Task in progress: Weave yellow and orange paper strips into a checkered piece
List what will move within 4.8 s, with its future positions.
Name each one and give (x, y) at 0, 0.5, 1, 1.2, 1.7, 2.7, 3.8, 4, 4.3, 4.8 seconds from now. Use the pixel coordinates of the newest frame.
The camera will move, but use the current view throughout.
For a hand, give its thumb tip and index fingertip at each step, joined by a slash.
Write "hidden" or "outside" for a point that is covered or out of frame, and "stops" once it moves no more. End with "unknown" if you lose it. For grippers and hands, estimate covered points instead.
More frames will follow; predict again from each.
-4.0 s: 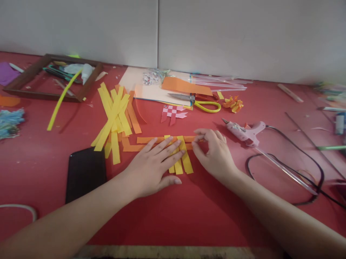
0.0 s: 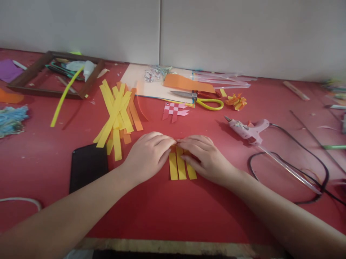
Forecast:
left hand: (170, 148)/(175, 144) (171, 151)/(176, 144) (172, 151)/(176, 148) (172, 153)/(175, 150) (171, 153)/(176, 150) (173, 155)/(178, 151) (172, 150)/(176, 147) (172, 149)/(176, 147) (170, 151)/(177, 149) (174, 155)/(178, 151)
right hand: (186, 154)/(177, 147) (185, 153)/(178, 147) (186, 153)/(179, 142) (187, 152)/(181, 142) (193, 153)/(187, 145) (189, 155)/(181, 147) (188, 150)/(182, 147) (188, 150)/(182, 147) (189, 148)/(182, 146) (187, 151)/(183, 146)

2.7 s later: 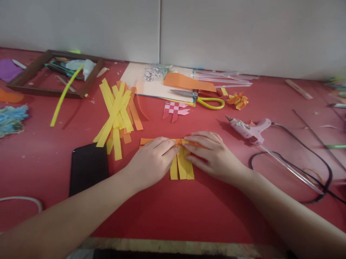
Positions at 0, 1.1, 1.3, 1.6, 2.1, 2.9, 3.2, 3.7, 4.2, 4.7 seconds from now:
right hand: (189, 155)/(182, 146) (188, 150)/(182, 146) (188, 149)/(182, 147) (190, 148)/(183, 146) (187, 151)/(183, 146) (187, 151)/(184, 146) (186, 151)/(183, 146) (195, 144)/(191, 143) (192, 145)/(189, 145) (192, 146)/(189, 145)

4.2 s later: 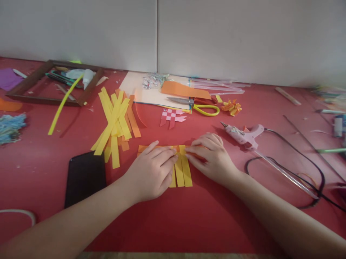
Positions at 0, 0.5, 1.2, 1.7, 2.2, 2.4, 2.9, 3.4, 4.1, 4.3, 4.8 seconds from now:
left hand: (171, 168)/(178, 158) (171, 169)/(178, 159) (170, 168)/(179, 156) (162, 153)/(168, 145) (168, 157)/(170, 157) (168, 156)/(169, 156) (168, 154)/(166, 156) (168, 153)/(169, 144) (162, 153)/(167, 156) stops
right hand: (189, 152)/(186, 152) (189, 153)/(186, 152) (188, 154)/(185, 153) (188, 155)/(185, 153) (188, 154)/(184, 153) (187, 154)/(184, 153) (184, 156)/(183, 154) (183, 147)/(182, 144) (188, 154)/(188, 162) stops

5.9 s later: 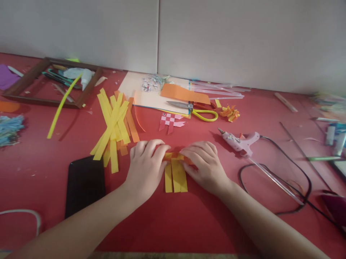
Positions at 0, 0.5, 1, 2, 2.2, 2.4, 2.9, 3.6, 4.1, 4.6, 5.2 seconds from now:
creased orange paper strip: (136, 116) (136, 116) (136, 116) (136, 116) (136, 116) (136, 116) (136, 116) (136, 111) (188, 212) (180, 204) (174, 205)
left hand: (162, 159)/(168, 149) (167, 160)/(169, 158) (166, 161)/(173, 159) (165, 162)/(172, 158) (167, 162)/(173, 158) (169, 161)/(174, 158) (166, 161)/(178, 156) (137, 112)/(136, 106) (177, 213)/(180, 202) (165, 195)/(163, 193) (165, 173)/(168, 160)
right hand: (185, 159)/(181, 155) (184, 159)/(179, 159) (184, 160)/(176, 157) (184, 159)/(178, 154) (182, 160)/(180, 155) (181, 160)/(179, 157) (185, 160)/(181, 158) (191, 156)/(187, 156) (216, 204)/(200, 205) (195, 193)/(206, 202) (185, 169)/(180, 158)

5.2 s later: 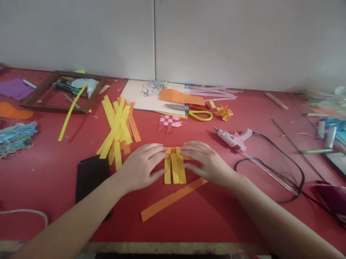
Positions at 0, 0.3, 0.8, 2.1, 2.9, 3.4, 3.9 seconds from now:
yellow and orange woven paper piece: (174, 161) (174, 161) (174, 161) (176, 161) (175, 160) (172, 162) (176, 175)
creased orange paper strip: (175, 196) (175, 196) (175, 196) (175, 196) (174, 198) (160, 198) (181, 168)
left hand: (166, 169)/(168, 157) (165, 169)/(168, 158) (166, 168)/(169, 158) (171, 176)/(175, 165) (161, 159)/(165, 156) (171, 168)/(173, 172) (179, 167)/(178, 159)
right hand: (184, 164)/(178, 154) (183, 165)/(177, 154) (184, 164)/(176, 154) (184, 163)/(177, 158) (196, 185)/(199, 188) (184, 179)/(177, 179) (185, 167)/(190, 158)

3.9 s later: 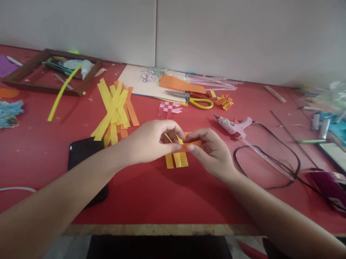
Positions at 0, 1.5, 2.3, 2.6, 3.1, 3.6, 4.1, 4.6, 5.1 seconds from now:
yellow and orange woven paper piece: (176, 155) (174, 145) stops
creased orange paper strip: (183, 147) (158, 144) (142, 136) (143, 146) (148, 153) (155, 156) (159, 153) (164, 152) (163, 153)
left hand: (180, 147)/(179, 140) (161, 142)/(162, 139) (152, 134)/(155, 136) (154, 140)/(154, 138) (154, 148)/(156, 146) (156, 152)/(155, 150) (161, 149)/(158, 148) stops
right hand: (186, 147)/(191, 140) (183, 155)/(179, 157) (177, 167)/(177, 162) (170, 168)/(169, 162) (174, 164)/(169, 164) (179, 157)/(173, 157) (181, 153)/(175, 152) stops

